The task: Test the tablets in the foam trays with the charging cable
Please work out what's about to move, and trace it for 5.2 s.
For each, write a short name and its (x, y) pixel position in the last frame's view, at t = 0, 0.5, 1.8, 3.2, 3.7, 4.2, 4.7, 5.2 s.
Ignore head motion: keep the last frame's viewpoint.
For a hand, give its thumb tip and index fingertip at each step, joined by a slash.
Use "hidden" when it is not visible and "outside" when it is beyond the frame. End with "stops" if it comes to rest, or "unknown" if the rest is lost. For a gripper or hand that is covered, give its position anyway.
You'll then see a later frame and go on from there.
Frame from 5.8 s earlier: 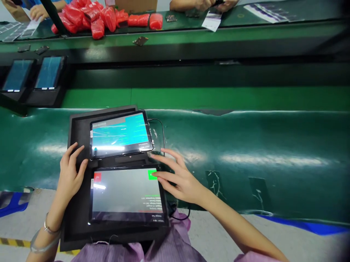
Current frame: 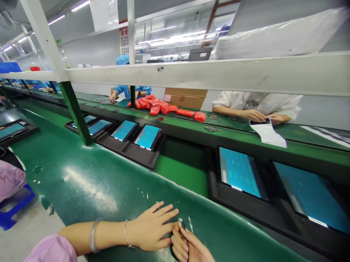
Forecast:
black charging cables: (180, 231) (184, 243) (191, 250) (193, 254) (193, 249) (191, 248) (188, 242) (189, 246)
black foam tray: (91, 127) (91, 127) (101, 131) (122, 140) (128, 139) (134, 144) stops
left hand: (174, 243)/(178, 224) (169, 233)/(177, 220) (121, 144)/(120, 136) (115, 140)/(111, 136) (131, 151)/(137, 149) outside/(184, 257) outside/(183, 253) outside/(186, 254)
right hand: (181, 228)/(177, 232) (178, 226)/(172, 228) (194, 224)/(187, 221) (193, 225)/(185, 225) (191, 223)/(183, 223) (192, 222)/(184, 219) (187, 223)/(179, 215) (189, 219)/(181, 223)

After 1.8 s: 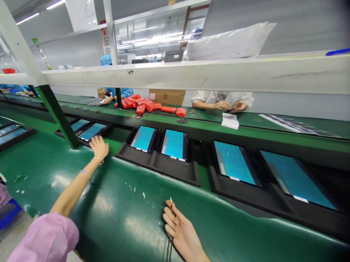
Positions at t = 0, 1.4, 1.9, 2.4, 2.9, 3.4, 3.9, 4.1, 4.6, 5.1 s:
black foam tray: (85, 132) (108, 139) stops
left hand: (109, 144)/(107, 136) (102, 140)/(99, 137) (118, 149)/(124, 146) (160, 246)/(166, 233) (160, 247)/(165, 230) (159, 247)/(167, 230) (159, 248)/(167, 231) (160, 248)/(168, 231) (160, 250)/(168, 233) (160, 249)/(165, 233)
right hand: (173, 204)/(168, 204) (171, 205)/(166, 206) (170, 203)/(164, 205) (171, 203)/(166, 202) (167, 205)/(162, 199) (169, 201)/(163, 205) (169, 201)/(162, 206) (172, 200)/(162, 206) (170, 201)/(161, 209) (166, 207)/(161, 206)

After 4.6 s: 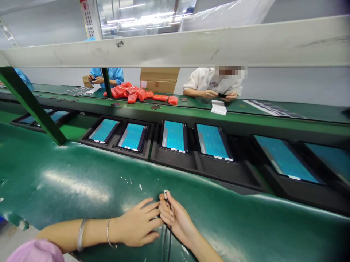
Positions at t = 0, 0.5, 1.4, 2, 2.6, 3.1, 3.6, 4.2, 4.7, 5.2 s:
black charging cables: (170, 218) (169, 218) (171, 222) (170, 222) (169, 220) (169, 219) (168, 219) (169, 218) (170, 220) (170, 226)
black foam tray: (45, 119) (45, 119) (45, 119) (45, 119) (45, 119) (45, 119) (45, 119) (45, 119) (65, 123) (70, 124)
black tablet: (56, 117) (56, 117) (56, 117) (56, 117) (56, 117) (56, 117) (56, 117) (56, 117) (56, 117) (79, 125)
black tablet: (32, 118) (32, 118) (32, 118) (32, 118) (32, 118) (32, 118) (32, 118) (32, 118) (32, 118) (60, 119)
left hand: (160, 240)/(166, 222) (160, 239)/(164, 222) (161, 240)/(167, 221) (159, 239)/(166, 220) (159, 239)/(165, 220) (159, 238)/(164, 221) (158, 237)/(161, 221) (116, 155)/(118, 154) (79, 139)/(75, 136) (82, 137)/(77, 135)
right hand: (168, 192)/(160, 200) (164, 198)/(159, 197) (165, 197)/(159, 200) (163, 196)/(156, 199) stops

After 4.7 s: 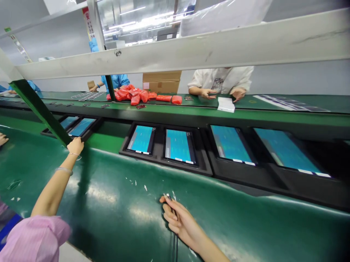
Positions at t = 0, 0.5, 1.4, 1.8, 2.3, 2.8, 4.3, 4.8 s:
black charging cables: (176, 222) (176, 227) (177, 234) (177, 230) (177, 229) (177, 236) (190, 249) (193, 253)
black foam tray: (72, 128) (77, 129) (97, 134) (99, 133) (109, 135) (110, 150) (119, 229) (118, 221)
black tablet: (82, 127) (85, 128) (105, 132) (106, 133) (116, 136) (114, 155) (115, 259) (115, 259)
black tablet: (66, 124) (69, 124) (86, 129) (88, 128) (97, 130) (101, 136) (126, 179) (126, 179)
left hand: (85, 142)/(82, 139) (88, 141)/(84, 139) (109, 143)/(104, 143) (108, 145)/(104, 146) (120, 147)/(115, 147) (103, 183)/(102, 180) (98, 187)/(98, 194) (139, 175)/(142, 168)
right hand: (167, 197)/(161, 202) (166, 199)/(160, 204) (166, 200)/(161, 205) (166, 200)/(160, 204) (166, 199)/(160, 204) (167, 201)/(161, 205) (189, 206)/(184, 207) (188, 207)/(183, 209)

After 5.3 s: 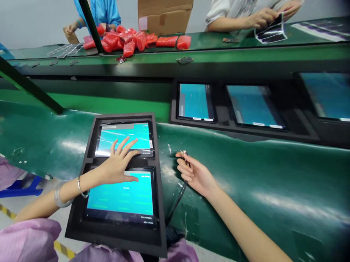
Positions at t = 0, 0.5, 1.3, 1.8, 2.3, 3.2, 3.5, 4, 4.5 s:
black charging cables: (182, 188) (178, 187) (176, 186) (175, 184) (175, 185) (185, 190) (184, 190) stops
left hand: (139, 181)/(140, 153) (117, 175)/(120, 163) (111, 163)/(114, 157) (97, 164)/(102, 159) (112, 174)/(117, 164) (141, 197)/(149, 183) (131, 200)/(128, 194) (116, 178)/(121, 165) (118, 176)/(119, 166)
right hand: (183, 154)/(178, 157) (179, 154)/(174, 156) (177, 152)/(172, 155) (177, 152)/(171, 155) (176, 153)/(171, 155) (183, 157)/(178, 160) (182, 157)/(177, 159) stops

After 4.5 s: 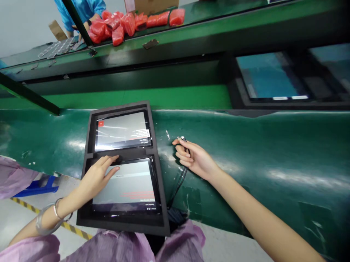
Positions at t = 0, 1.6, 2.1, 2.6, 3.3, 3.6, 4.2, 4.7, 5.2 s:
black charging cables: (183, 173) hidden (184, 162) (185, 171) (194, 178) (198, 171) (184, 155) (180, 152) (176, 152)
black tablet: (125, 187) hidden hidden (19, 142) (19, 142) hidden hidden hidden hidden
black tablet: (122, 131) (122, 131) (122, 131) (122, 131) (123, 146) (123, 145) (130, 142) (127, 141) (132, 139)

